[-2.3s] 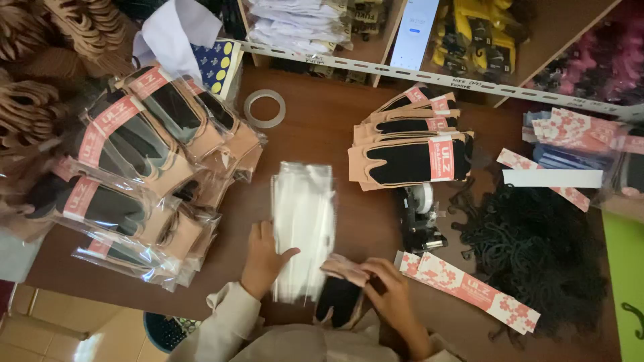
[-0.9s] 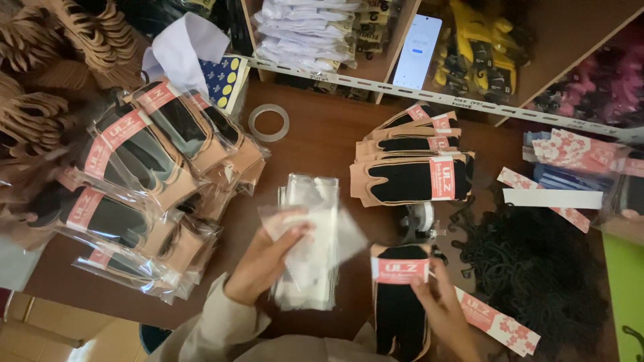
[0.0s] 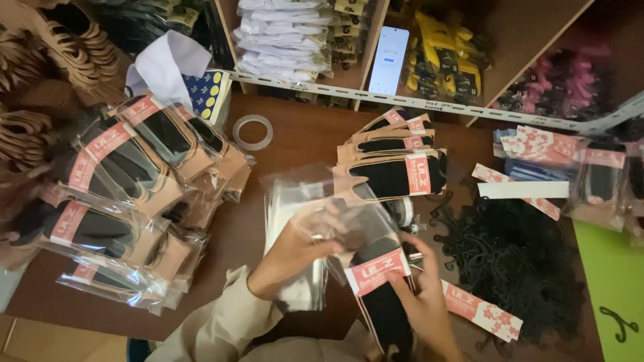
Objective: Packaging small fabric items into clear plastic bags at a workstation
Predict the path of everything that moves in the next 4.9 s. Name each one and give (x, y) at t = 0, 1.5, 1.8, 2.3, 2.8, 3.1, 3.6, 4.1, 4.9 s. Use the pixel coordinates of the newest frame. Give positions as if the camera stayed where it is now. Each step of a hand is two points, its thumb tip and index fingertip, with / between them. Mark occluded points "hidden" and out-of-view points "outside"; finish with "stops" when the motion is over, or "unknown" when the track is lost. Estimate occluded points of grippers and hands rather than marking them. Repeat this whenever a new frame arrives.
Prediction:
black and beige toe socks with pink label: (383, 298) (303, 251) (349, 269) (366, 273) (367, 247) (363, 288) (365, 285) (353, 284) (358, 283)
clear plastic bag: (337, 221) (307, 253) (352, 258) (370, 258) (362, 259) (362, 283) (364, 285) (352, 284) (357, 281)
left hand: (345, 246)/(345, 235) (295, 213)/(314, 210) (359, 256)/(369, 243) (374, 271)/(376, 258) (363, 229)/(354, 192) (367, 251)/(373, 221) (349, 239)/(366, 225) (339, 263)/(351, 240) (346, 259)/(356, 235)
right hand: (392, 271)/(405, 238) (350, 354)/(334, 335) (393, 219)/(401, 178) (421, 212)/(424, 221) (360, 299)/(357, 293) (373, 258)/(378, 245) (397, 251)/(386, 241) (444, 252)/(433, 239) (420, 274)/(415, 269)

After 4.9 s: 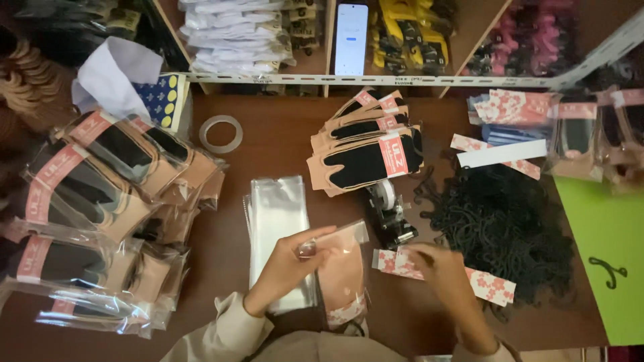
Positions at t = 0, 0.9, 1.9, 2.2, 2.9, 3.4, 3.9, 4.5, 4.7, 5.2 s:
black and beige toe socks with pink label: (341, 277) (39, 178) (29, 183) stops
black and beige toe socks with pink label: (365, 163) (365, 163) (425, 251) (383, 284) (367, 286) (353, 271) (323, 247) (316, 263) (329, 279) (341, 299)
clear plastic bag: (341, 275) (39, 178) (29, 183) stops
clear plastic bag: hidden (279, 245) (279, 245) (287, 213) (313, 211) (346, 222) (296, 198) (318, 267) (334, 263) (345, 275)
left hand: (329, 253)/(336, 227) (136, 227)/(104, 192) (250, 259)/(250, 248) (267, 216)/(268, 203) (292, 197)/(286, 190) (353, 263)/(345, 222) (326, 242)/(327, 225) (300, 223)/(322, 214) (334, 260)/(344, 238) (349, 290)/(360, 271)
right hand: (407, 255)/(402, 251) (406, 182)/(417, 178) (451, 226)/(455, 205) (395, 257)/(393, 243) (376, 265)/(388, 229) (368, 252)/(396, 218) (362, 329)/(349, 298) outside/(322, 354) (398, 237)/(382, 215) (394, 223)/(394, 226)

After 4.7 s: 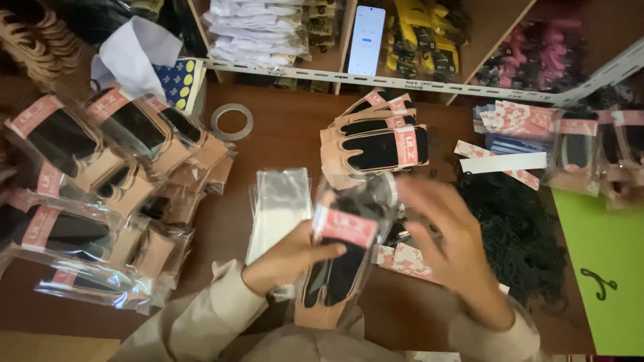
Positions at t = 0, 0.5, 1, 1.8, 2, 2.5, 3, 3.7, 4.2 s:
black and beige toe socks with pink label: (336, 266) (348, 286) (347, 232) (352, 266) (351, 271) (343, 252) (355, 259) (96, 136) (95, 138)
clear plastic bag: (342, 251) (354, 263) (347, 249) (352, 265) (351, 272) (343, 251) (355, 258) (96, 136) (95, 138)
left hand: (345, 246)/(355, 228) (358, 276)/(369, 260) (345, 223)/(355, 206) (337, 212)/(355, 208) (337, 245)/(348, 243) (322, 226)/(326, 205) (339, 239)/(347, 220) (147, 187)/(130, 160) (281, 254)/(259, 236)
right hand: (411, 227)/(397, 205) (407, 214)/(406, 218) (350, 282)/(335, 279) (380, 222)/(371, 212) (388, 236)/(366, 241) (410, 238)/(410, 235) (380, 255)/(378, 241) (392, 214)/(399, 209) (402, 165)/(429, 156)

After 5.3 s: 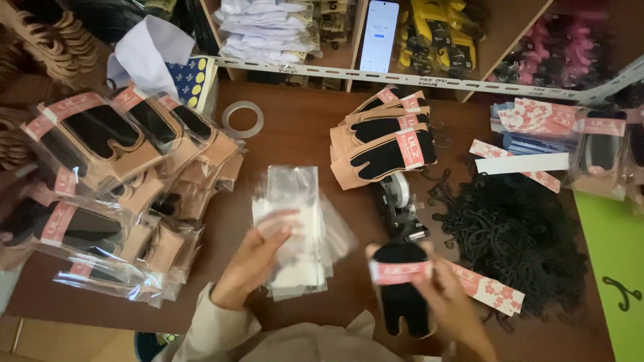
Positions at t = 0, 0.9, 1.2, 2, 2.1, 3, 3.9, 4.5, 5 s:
black and beige toe socks with pink label: (404, 290) (366, 289) (366, 289) (353, 268) (355, 262) (339, 258) (350, 285) (351, 247) (354, 267)
clear plastic bag: (304, 227) (324, 197) (322, 200) (325, 215) (340, 215) (340, 255) (353, 268) (351, 249) (354, 261)
left hand: (288, 228)/(300, 221) (342, 242)/(351, 212) (348, 237)/(348, 200) (349, 254)/(352, 218) (361, 256)/(364, 233) (287, 223)/(355, 242) (354, 275)/(356, 257) (354, 240)/(356, 216) (351, 217)/(360, 194)
right hand: (414, 275)/(413, 248) (371, 264)/(401, 218) (373, 266)/(405, 215) (366, 254)/(407, 226) (370, 249)/(407, 224) (355, 278)/(344, 273) (388, 223)/(392, 225) (403, 189)/(428, 162) (367, 227)/(372, 220)

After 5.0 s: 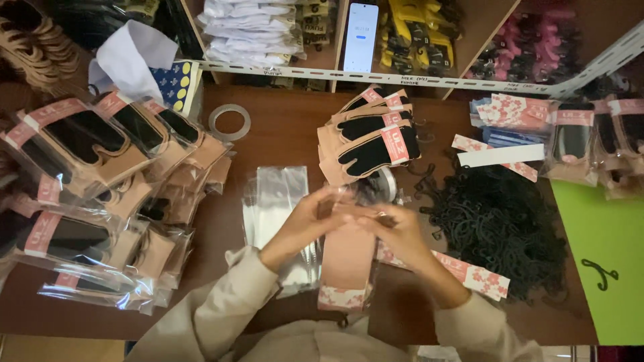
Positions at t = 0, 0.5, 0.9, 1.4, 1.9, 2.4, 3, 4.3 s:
black and beige toe socks with pink label: (347, 261) (347, 255) (338, 261) (337, 252) (350, 262) (53, 120) (40, 149) (40, 149)
black and beige toe socks with pink label: (371, 152) (371, 152) (371, 152) (371, 152) (371, 152) (371, 152) (374, 151) (369, 275)
clear plastic bag: (347, 256) (348, 254) (339, 258) (337, 250) (350, 260) (53, 120) (40, 149) (40, 149)
clear plastic bag: hidden hidden hidden hidden hidden (284, 231) (284, 231) (300, 191)
left hand: (342, 212)/(350, 190) (330, 206)/(347, 197) (326, 233)/(335, 213) (318, 224)/(325, 202) (336, 240)/(348, 221) (93, 187)/(85, 161) (283, 247)/(247, 228) (310, 201)/(301, 188)
right hand: (358, 222)/(362, 215) (375, 215)/(367, 206) (415, 221)/(400, 214) (405, 243)/(408, 239) (360, 249)/(372, 235) (394, 222)/(402, 216) (397, 155)/(402, 158) (378, 252)/(381, 230)

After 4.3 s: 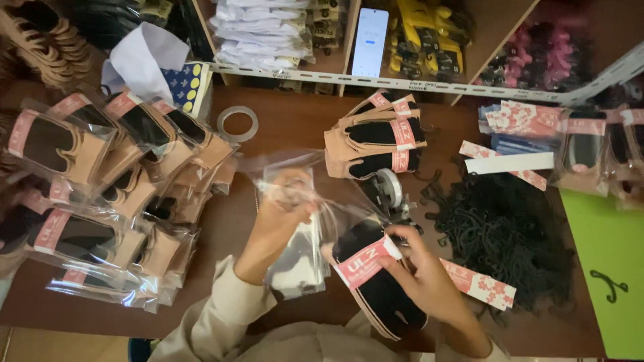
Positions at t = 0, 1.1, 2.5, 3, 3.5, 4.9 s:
black and beige toe socks with pink label: (375, 279) (356, 247) (350, 245) (350, 269) (350, 265) (344, 265)
clear plastic bag: (307, 193) (353, 245) (350, 247) (350, 263) (351, 264) (344, 262)
left hand: (318, 203)/(308, 190) (309, 225)/(376, 236) (352, 239)/(357, 218) (348, 218)/(356, 197) (338, 214)/(356, 212) (331, 256)/(330, 223)
right hand: (384, 255)/(388, 234) (382, 253)/(380, 260) (388, 192)/(409, 165) (366, 229)/(366, 221) (384, 221)/(373, 214) (360, 247)/(383, 232)

